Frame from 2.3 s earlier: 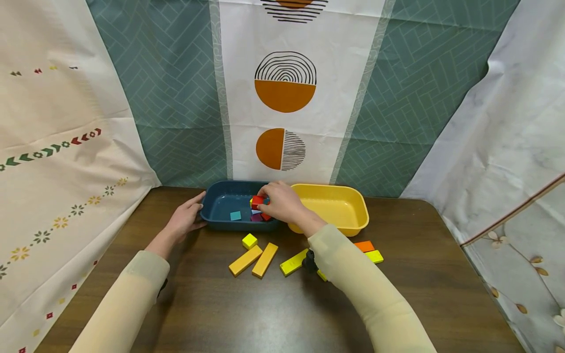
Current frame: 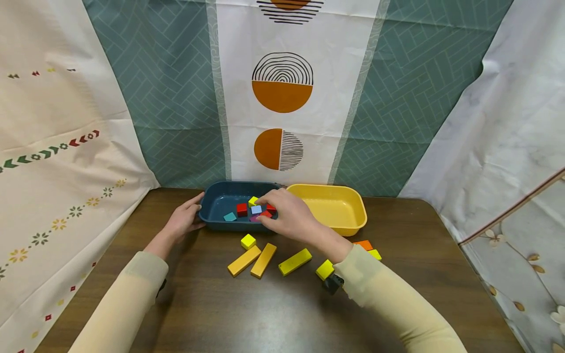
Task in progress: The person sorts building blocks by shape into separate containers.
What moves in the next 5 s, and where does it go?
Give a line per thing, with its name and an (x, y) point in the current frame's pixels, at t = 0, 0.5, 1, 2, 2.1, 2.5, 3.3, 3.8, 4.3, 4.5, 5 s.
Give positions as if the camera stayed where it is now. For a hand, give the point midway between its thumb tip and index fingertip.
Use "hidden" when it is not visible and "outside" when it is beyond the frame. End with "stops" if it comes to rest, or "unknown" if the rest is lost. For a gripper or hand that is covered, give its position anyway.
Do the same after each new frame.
yellow cube: (248, 241) (248, 241) (248, 241) (247, 241) (246, 241) (245, 241) (237, 241) (246, 223) (252, 204) (252, 199) (251, 193)
right hand: (254, 213) (250, 231) (249, 239) (247, 246) (247, 246) (245, 246) (237, 243) (244, 222) (249, 204) (250, 200) (249, 193)

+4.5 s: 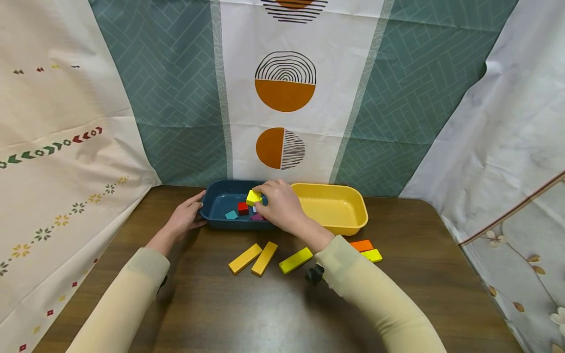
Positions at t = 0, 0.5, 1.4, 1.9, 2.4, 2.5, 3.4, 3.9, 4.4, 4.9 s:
yellow cube: (253, 198) (253, 192) (243, 217) stops
right hand: (252, 198) (250, 192) (245, 191) (253, 190) (283, 184) (290, 184) (355, 176) (369, 186) (367, 200) (365, 206)

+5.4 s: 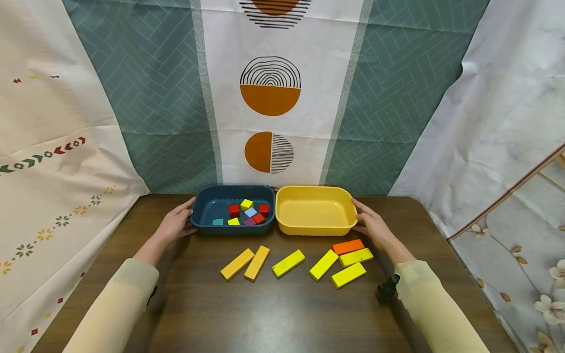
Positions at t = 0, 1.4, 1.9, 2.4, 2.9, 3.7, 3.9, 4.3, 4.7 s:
long golden-yellow block: (237, 264) (237, 264) (237, 264) (237, 264) (238, 262) (238, 263) (238, 262) (238, 255) (248, 234)
left hand: (189, 204) (187, 205) (214, 241) (223, 255) (231, 268) (229, 272) (228, 271) (228, 263) (238, 243)

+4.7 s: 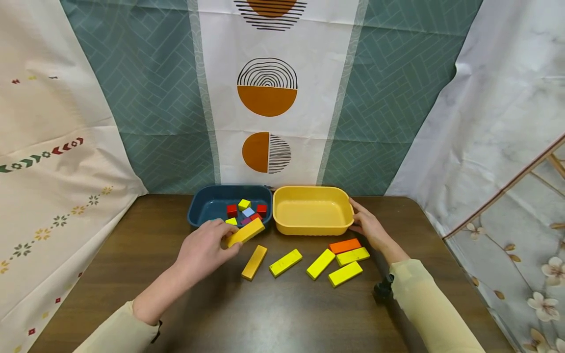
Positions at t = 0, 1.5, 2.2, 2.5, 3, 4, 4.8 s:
long golden-yellow block: (245, 233) (297, 196) (298, 223) stops
left hand: (236, 242) (286, 198) (292, 203) (287, 199) (282, 197) (278, 210) (279, 228)

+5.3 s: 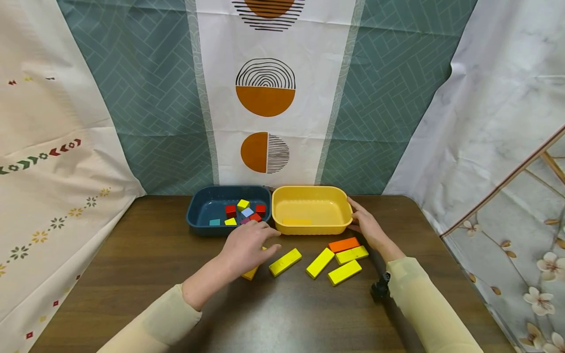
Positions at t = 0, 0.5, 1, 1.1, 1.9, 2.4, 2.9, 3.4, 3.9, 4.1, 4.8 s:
long bright yellow block: (285, 262) (285, 262) (286, 260) (287, 261) (287, 260) (288, 260) (289, 260) (293, 252) (292, 231) (292, 224) (299, 204)
left hand: (277, 244) (279, 261) (280, 263) (280, 262) (279, 264) (278, 268) (279, 266) (284, 257) (283, 235) (283, 227) (290, 207)

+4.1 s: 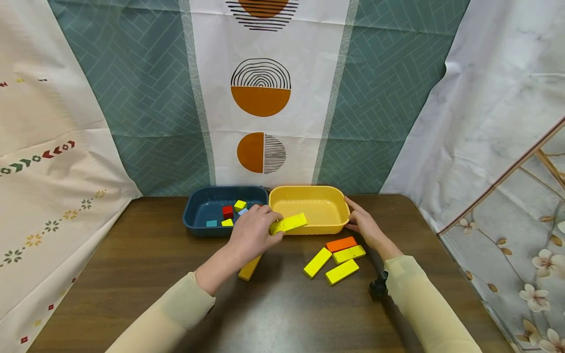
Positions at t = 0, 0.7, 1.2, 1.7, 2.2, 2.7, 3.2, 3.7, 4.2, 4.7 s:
long bright yellow block: (289, 225) (296, 204) (299, 206) (299, 209) (296, 222) stops
left hand: (279, 227) (286, 207) (290, 208) (290, 211) (290, 209) (287, 206) (291, 206) (304, 215) (312, 224) (313, 233)

